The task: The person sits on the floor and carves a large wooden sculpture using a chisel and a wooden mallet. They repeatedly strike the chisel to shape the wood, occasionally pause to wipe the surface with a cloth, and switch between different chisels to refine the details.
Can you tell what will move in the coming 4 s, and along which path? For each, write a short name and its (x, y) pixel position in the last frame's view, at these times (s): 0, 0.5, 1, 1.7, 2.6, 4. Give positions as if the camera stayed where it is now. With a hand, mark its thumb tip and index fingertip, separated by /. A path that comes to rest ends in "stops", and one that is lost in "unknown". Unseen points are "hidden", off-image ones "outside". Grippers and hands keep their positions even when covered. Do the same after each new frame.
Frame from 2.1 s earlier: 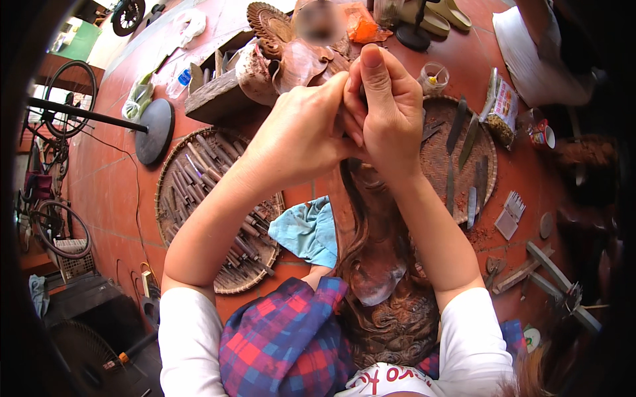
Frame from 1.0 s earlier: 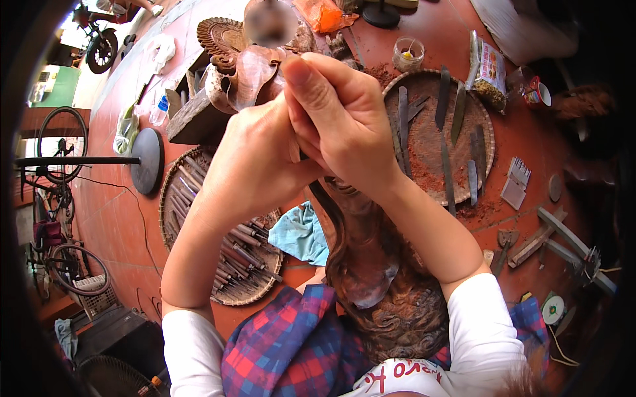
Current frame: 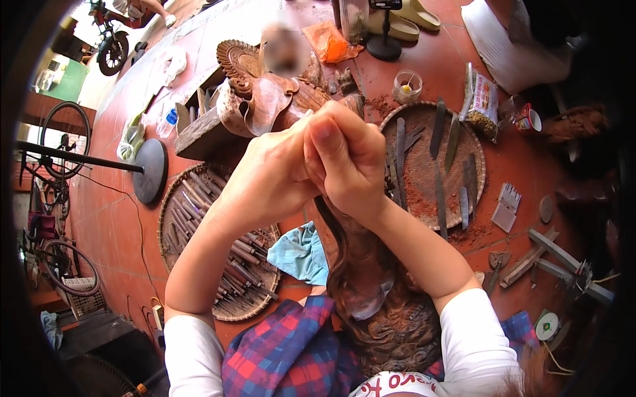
short grey steel scraper blade: (316, 175) (316, 176) (315, 160) (317, 173) (313, 178) (312, 168)
left hand: (320, 174)/(322, 154) (335, 182)/(329, 137) (337, 180)/(322, 140) (335, 180)/(330, 133) (327, 178)/(327, 155) (328, 180)/(323, 145)
right hand: (322, 121)/(315, 156) (326, 106)/(320, 149) (343, 94)/(324, 136) (337, 94)/(324, 139) (301, 120)/(305, 149) (320, 121)/(319, 156)

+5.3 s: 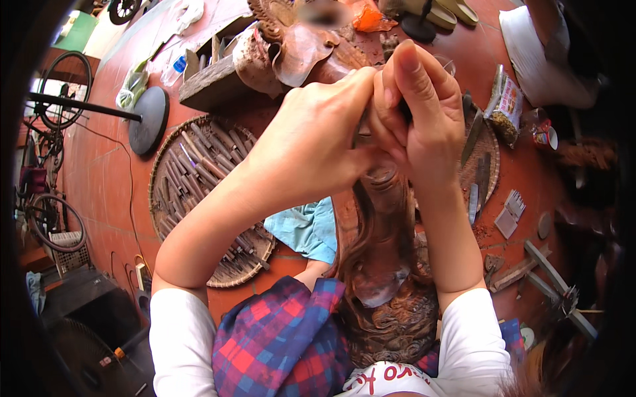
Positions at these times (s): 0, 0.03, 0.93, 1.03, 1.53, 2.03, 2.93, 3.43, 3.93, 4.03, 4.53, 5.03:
short grey steel scraper blade: (362, 127) (365, 128) (361, 132) (349, 129) (484, 210) (443, 212) (438, 190) (438, 190) (438, 190) (438, 190) (438, 190) hidden
long pointed olive-toned scraper blade: (472, 137) (472, 137) (472, 137) (472, 137) (472, 137) (472, 137) (505, 157) (381, 155) (492, 131) (486, 133) (474, 142) (450, 161)
wide dark steel scraper blade: (467, 115) (467, 115) (467, 115) (467, 115) (467, 115) (467, 115) (467, 115) (467, 115) (467, 115) (467, 115) (461, 122) (500, 110)
left hand: (366, 146)/(363, 101) (367, 146)/(362, 100) (374, 156)/(371, 117) (374, 143)/(369, 113) (278, 148)/(278, 141) (329, 232)/(329, 219) (313, 214)/(314, 203) (356, 255)/(359, 229) (258, 188)/(264, 173) (266, 194)/(271, 182) (280, 187)/(284, 179) (280, 173)/(287, 166)
right hand: (403, 46)/(379, 94) (407, 47)/(384, 96) (416, 92)/(389, 120) (424, 74)/(386, 94) (490, 172)/(488, 168) (443, 182)/(442, 177) (500, 170)/(504, 168) (357, 204)/(367, 190) (491, 135)/(493, 134) (484, 139)/(486, 141) (462, 124)/(471, 129) (534, 91)/(508, 95)

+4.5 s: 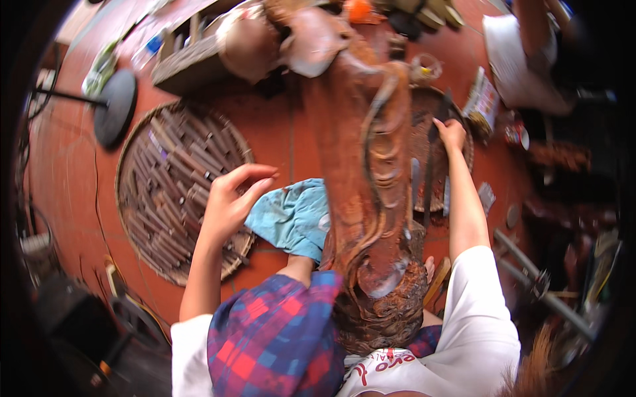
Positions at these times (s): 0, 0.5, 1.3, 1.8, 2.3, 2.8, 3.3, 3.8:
long pointed olive-toned scraper blade: (455, 139) (439, 158) hidden hidden hidden hidden hidden hidden
wide dark steel scraper blade: (439, 117) (509, 122) (368, 145) (333, 127) (289, 116) (297, 96) (307, 143) (292, 139)
left hand: (267, 182)/(270, 173) (270, 168)/(277, 160) (337, 191)/(338, 192) (308, 197)/(314, 199) (300, 185)/(306, 187) (318, 171)/(304, 164) (351, 203)/(349, 174) (349, 186)/(345, 160)
right hand: (438, 118)/(446, 124) (526, 106)/(502, 105) (444, 125)/(436, 86) (371, 146)/(343, 80) (328, 65)/(286, 10) (217, 101)/(238, 27) (256, 91)/(266, 124) (235, 121)/(254, 139)

